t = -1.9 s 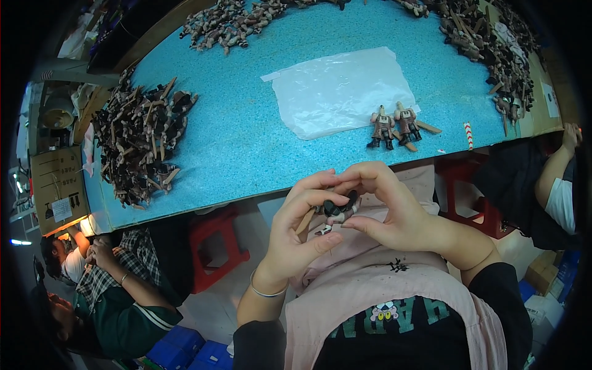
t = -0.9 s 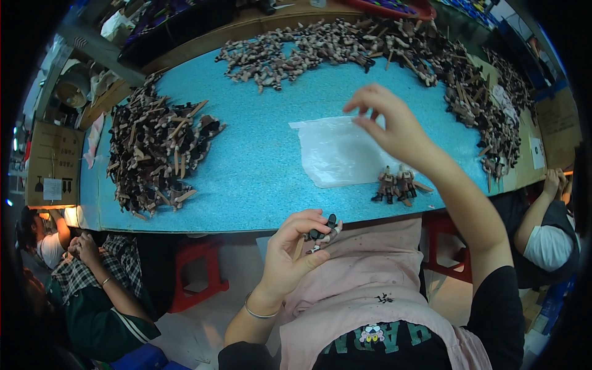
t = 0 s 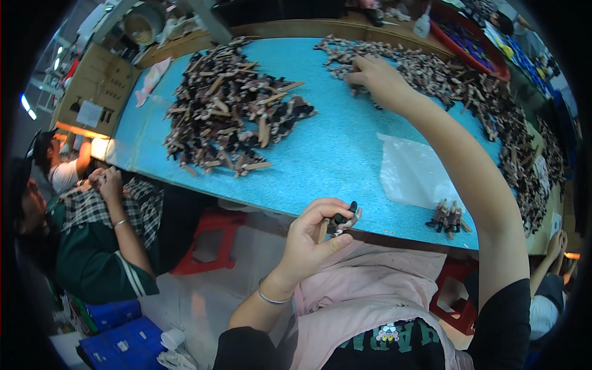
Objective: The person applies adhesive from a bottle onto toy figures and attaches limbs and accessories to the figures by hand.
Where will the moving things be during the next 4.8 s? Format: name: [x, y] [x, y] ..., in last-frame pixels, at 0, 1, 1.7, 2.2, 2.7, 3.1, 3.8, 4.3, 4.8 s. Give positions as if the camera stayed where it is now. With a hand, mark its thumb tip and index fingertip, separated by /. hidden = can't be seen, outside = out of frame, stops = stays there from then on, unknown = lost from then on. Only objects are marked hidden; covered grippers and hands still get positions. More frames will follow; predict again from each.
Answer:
brown toy figure with sword and black boots: [441, 216] [441, 216] [444, 215] [406, 241] [402, 240] [403, 240] [406, 246] [409, 261] [408, 262]
small beige and brown toy limb piece: hidden [441, 159] [467, 179] [425, 236] [401, 251] [401, 251] [404, 244] [397, 257] [395, 258]
left hand: [351, 239]/[349, 215] [224, 133]/[206, 117] [423, 231]/[446, 202] [392, 259]/[403, 217] [389, 262]/[399, 221] [391, 264]/[400, 225] [388, 244]/[392, 233] [386, 264]/[386, 252] [396, 267]/[396, 250]
right hand: [364, 83]/[356, 81] [444, 164]/[443, 157] [470, 180]/[463, 178] [430, 244]/[428, 228] [403, 260]/[401, 243] [404, 260]/[401, 243] [408, 253]/[409, 234] [420, 255]/[408, 269] [399, 277]/[405, 273]

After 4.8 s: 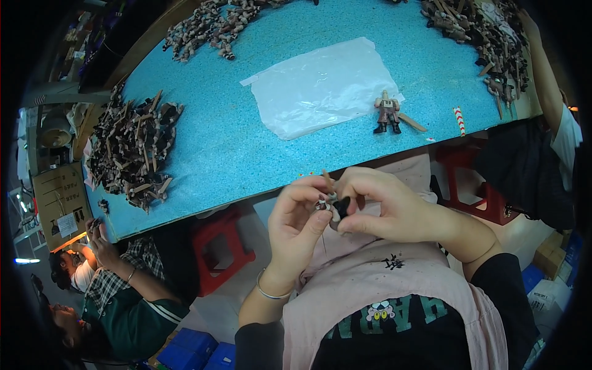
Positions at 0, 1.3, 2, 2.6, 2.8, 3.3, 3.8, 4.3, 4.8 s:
brown toy figure with sword and black boots: [335, 206] [294, 196] [148, 186] hidden hidden hidden hidden hidden hidden
brown toy figure with sword and black boots: [387, 112] [387, 112] [387, 112] [387, 112] [387, 112] [396, 115] [326, 183] stops
small beige and brown toy limb piece: [325, 204] [294, 208] [150, 187] hidden hidden hidden hidden hidden hidden
small beige and brown toy limb piece: hidden hidden [231, 51] [273, 36] [332, 52] [355, 53] [363, 122] [335, 192] [338, 193]
left hand: [331, 215]/[321, 195] [309, 219]/[296, 193] [154, 189]/[142, 183] [191, 174]/[177, 160] [320, 172]/[314, 141] [388, 133]/[393, 102] [337, 200]/[314, 156] [341, 205]/[317, 159] [331, 203]/[317, 168]
right hand: [343, 224]/[351, 214] [280, 41]/[268, 36] [240, 42]/[233, 42] [279, 41]/[275, 31] [332, 59]/[329, 49] [346, 62]/[343, 52] [372, 116]/[352, 117] [348, 199]/[330, 183] [346, 200]/[335, 185]

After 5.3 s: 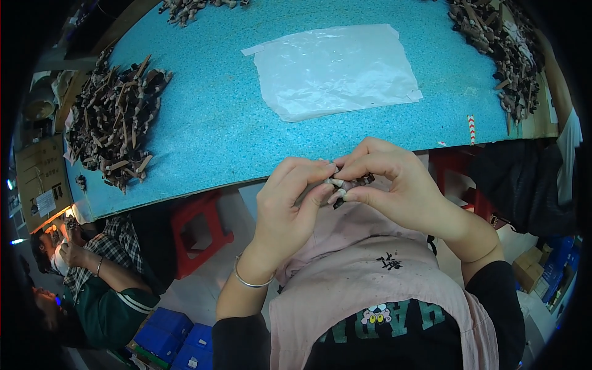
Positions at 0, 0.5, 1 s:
brown toy figure with sword and black boots: [336, 179] [327, 187] [345, 214]
small beige and brown toy limb piece: [348, 185] [346, 197] [331, 212]
left hand: [326, 186]/[330, 169] [321, 204]/[295, 177] [321, 215]/[316, 196]
right hand: [351, 198]/[342, 182] [376, 188]/[382, 137] [363, 208]/[360, 217]

